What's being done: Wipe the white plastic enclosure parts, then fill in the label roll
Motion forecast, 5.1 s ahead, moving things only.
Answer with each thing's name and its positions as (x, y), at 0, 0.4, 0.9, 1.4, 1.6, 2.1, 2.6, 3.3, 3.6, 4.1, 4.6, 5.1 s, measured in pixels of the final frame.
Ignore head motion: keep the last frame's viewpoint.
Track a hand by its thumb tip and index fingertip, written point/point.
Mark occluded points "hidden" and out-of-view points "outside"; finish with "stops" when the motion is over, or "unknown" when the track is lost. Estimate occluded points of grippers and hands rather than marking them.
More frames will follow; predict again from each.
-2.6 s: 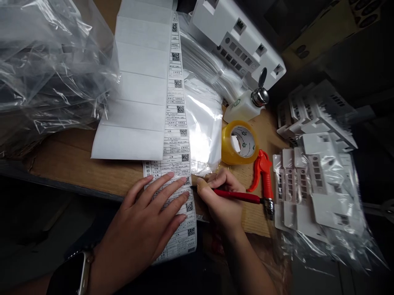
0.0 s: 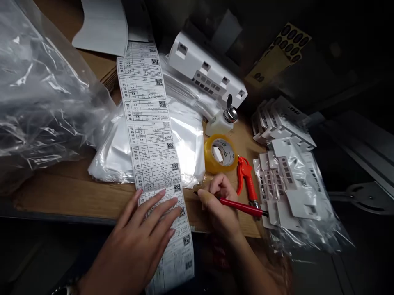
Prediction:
red pen: (233, 204) (215, 205) (213, 201) (219, 195) (221, 191) (209, 199) (208, 196) (214, 187) (211, 191) (205, 199) (205, 196) (210, 192)
long strip of printed labels: (153, 147) (152, 155) (153, 158) (153, 158) (149, 158) (148, 159) (148, 159) (148, 159) (144, 160) stops
left hand: (174, 227)/(183, 211) (174, 226)/(182, 209) (176, 226)/(180, 210) (176, 232)/(180, 215) (169, 236)/(181, 217) (168, 225)/(174, 204) (169, 224)/(174, 204) (168, 231)/(172, 212) (168, 230)/(172, 203) (168, 225)/(172, 201) (170, 228)/(172, 203) (166, 224)/(167, 198)
right hand: (199, 190)/(213, 193) (187, 191)/(203, 202) (184, 191)/(200, 200) (190, 188)/(205, 196) (194, 185)/(210, 193) (181, 188)/(196, 198) (180, 187)/(196, 197) (188, 182)/(204, 190) (181, 187)/(199, 194) (177, 189)/(192, 198) (178, 189)/(194, 197) (181, 185)/(197, 193)

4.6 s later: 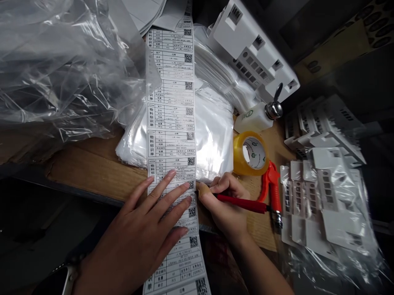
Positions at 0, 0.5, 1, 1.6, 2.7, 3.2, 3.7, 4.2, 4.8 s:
long strip of printed labels: (171, 147) (170, 148) (172, 147) (172, 147) (176, 142) (176, 142) (176, 139) (180, 138) (180, 138)
left hand: (190, 226)/(194, 199) (188, 222)/(190, 193) (193, 226)/(193, 199) (194, 226)/(194, 199) (195, 224)/(198, 192) (195, 226)/(197, 193) (193, 223)/(194, 192) (198, 230)/(200, 203) (198, 230)/(200, 203)

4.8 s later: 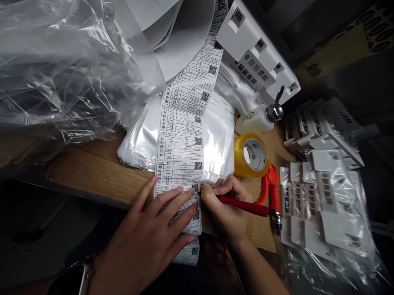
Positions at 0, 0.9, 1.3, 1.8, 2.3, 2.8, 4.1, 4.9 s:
red pen: (237, 203) (247, 207) (242, 214) (240, 213) (249, 206) (243, 210) (249, 205) (239, 208)
right hand: (205, 187)/(223, 201) (214, 187)/(230, 202) (208, 192)/(225, 210) (208, 193)/(225, 210) (214, 190)/(231, 204) (210, 189)/(227, 205) (216, 188)/(231, 203) (208, 188)/(224, 204)

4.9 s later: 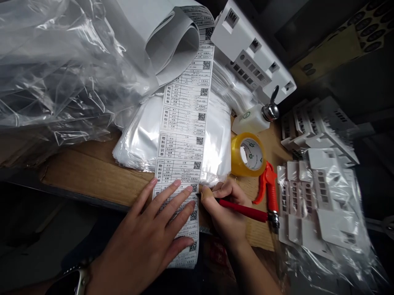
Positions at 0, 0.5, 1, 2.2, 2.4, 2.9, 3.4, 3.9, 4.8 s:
red pen: (235, 207) (236, 206) (249, 206) (237, 207) (242, 201) (249, 209) (247, 206) (239, 211) (249, 203)
long strip of printed labels: (182, 141) (182, 141) (181, 146) (180, 147) (181, 147) (189, 158) (186, 164) stops
left hand: (197, 236)/(198, 203) (197, 237)/(197, 204) (196, 235)/(197, 199) (196, 235)/(200, 199) (197, 238)/(199, 201) (199, 246)/(202, 208) (184, 225)/(197, 208) (191, 224)/(202, 203) (190, 225)/(201, 205)
right hand: (205, 188)/(220, 204) (206, 187)/(223, 202) (217, 187)/(231, 203) (206, 190)/(222, 204) (209, 188)/(226, 202) (215, 190)/(231, 205) (215, 191)/(231, 203) (209, 193)/(223, 208) (215, 190)/(232, 202)

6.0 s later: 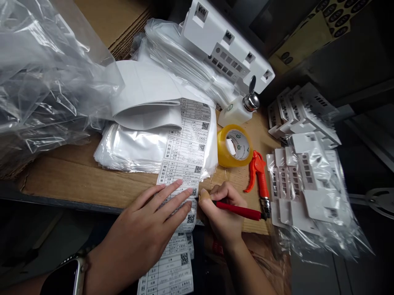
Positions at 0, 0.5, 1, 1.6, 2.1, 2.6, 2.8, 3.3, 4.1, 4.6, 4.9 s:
red pen: (231, 207) (232, 207) (242, 204) (231, 207) (232, 207) (238, 203) (241, 201) (245, 217) (231, 207) (233, 207) (243, 202)
long strip of printed labels: (182, 164) (182, 164) (181, 168) (181, 169) (181, 169) (181, 169) (180, 169) (180, 173) (178, 168) stops
left hand: (179, 221)/(192, 205) (180, 221)/(192, 206) (179, 231)/(193, 210) (185, 223)/(194, 206) (183, 223)/(193, 207) (184, 223)/(192, 209) (182, 225)/(192, 211) (184, 225)/(191, 208) (187, 216)/(197, 198) stops
right hand: (203, 192)/(218, 205) (203, 191)/(218, 205) (212, 188)/(228, 203) (204, 187)/(217, 202) (204, 187)/(218, 203) (207, 187)/(221, 201) (219, 181)/(229, 198) (212, 193)/(226, 204) (203, 186)/(219, 203) (203, 189)/(220, 202) (215, 185)/(229, 201)

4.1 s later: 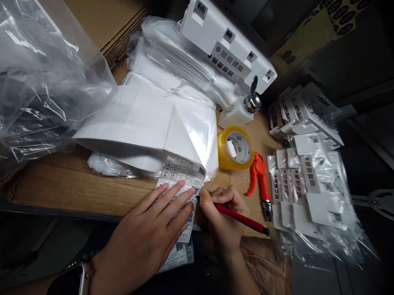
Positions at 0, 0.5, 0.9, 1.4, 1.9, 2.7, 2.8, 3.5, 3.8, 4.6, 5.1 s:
red pen: (232, 214) (234, 213) (245, 209) (135, 175) (256, 71) (168, 222) (169, 214) (256, 231) (335, 247) (224, 207) (220, 208)
long strip of printed labels: (177, 172) (177, 172) (177, 171) (143, 128) (164, 156) (138, 154) (138, 146) (157, 139) (156, 150) (154, 160) (155, 158)
left hand: (186, 222)/(197, 204) (188, 222)/(197, 203) (188, 222)/(196, 205) (184, 229)/(190, 219) unknown
right hand: (203, 192)/(220, 209) (204, 194)/(220, 208) (216, 191)/(230, 207) (140, 155)/(127, 143) (197, 39)/(240, 56) (149, 207)/(137, 200) (162, 183)/(152, 193) unknown

